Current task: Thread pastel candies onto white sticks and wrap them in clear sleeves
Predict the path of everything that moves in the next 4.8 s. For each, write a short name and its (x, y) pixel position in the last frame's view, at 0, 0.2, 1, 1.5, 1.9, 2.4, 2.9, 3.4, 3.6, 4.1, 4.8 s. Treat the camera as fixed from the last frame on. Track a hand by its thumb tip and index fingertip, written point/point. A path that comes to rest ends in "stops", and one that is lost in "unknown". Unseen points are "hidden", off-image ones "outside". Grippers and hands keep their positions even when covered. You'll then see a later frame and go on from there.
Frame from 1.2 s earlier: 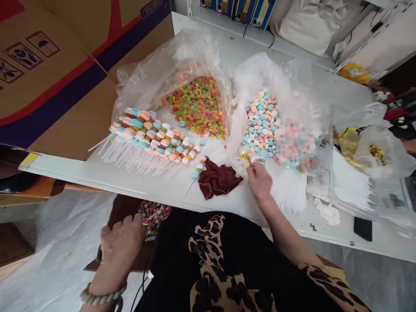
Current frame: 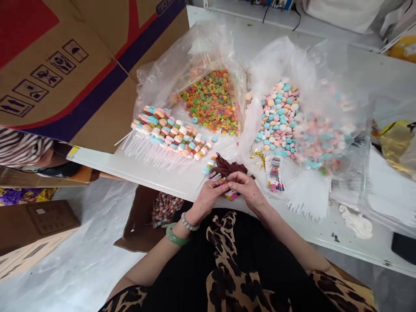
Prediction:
clear sleeve with colorful printed label: (228, 188) (220, 186) (194, 177) (201, 185) (199, 179) (234, 165) (224, 169) (202, 177) (201, 176) (197, 181) (177, 178)
left hand: (232, 184)/(229, 187) (223, 178)/(221, 179) (193, 170)/(194, 180) (202, 177)/(200, 182) (201, 173)/(197, 181) (224, 182)/(225, 183) (223, 188)/(225, 178) (202, 173)/(203, 176) (194, 171)/(198, 174) (191, 173)/(194, 178) (179, 175)/(179, 178)
right hand: (228, 183)/(229, 181) (221, 181)/(223, 179) (231, 178)/(233, 180) (221, 187)/(216, 179) (214, 178)/(213, 179) (237, 169)/(239, 170) (227, 174)/(229, 177) (206, 179)/(212, 179) (208, 178)/(210, 180) (205, 185)/(209, 186) (202, 181)/(205, 181)

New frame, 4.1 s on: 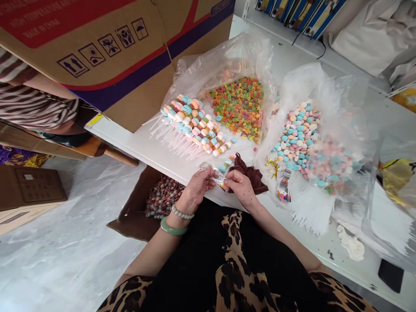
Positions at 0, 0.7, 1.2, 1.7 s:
clear sleeve with colorful printed label: (216, 176) (198, 169) (216, 169) (226, 148)
pastel candy skewer on white stick: (227, 165) (227, 165) (253, 163) (251, 145)
left hand: (214, 167)/(213, 173) (201, 166)/(199, 169) (221, 166)/(218, 165) (231, 152)/(228, 145)
right hand: (224, 181)/(226, 183) (217, 178)/(218, 178) (264, 170)/(261, 171) (260, 157)/(258, 159)

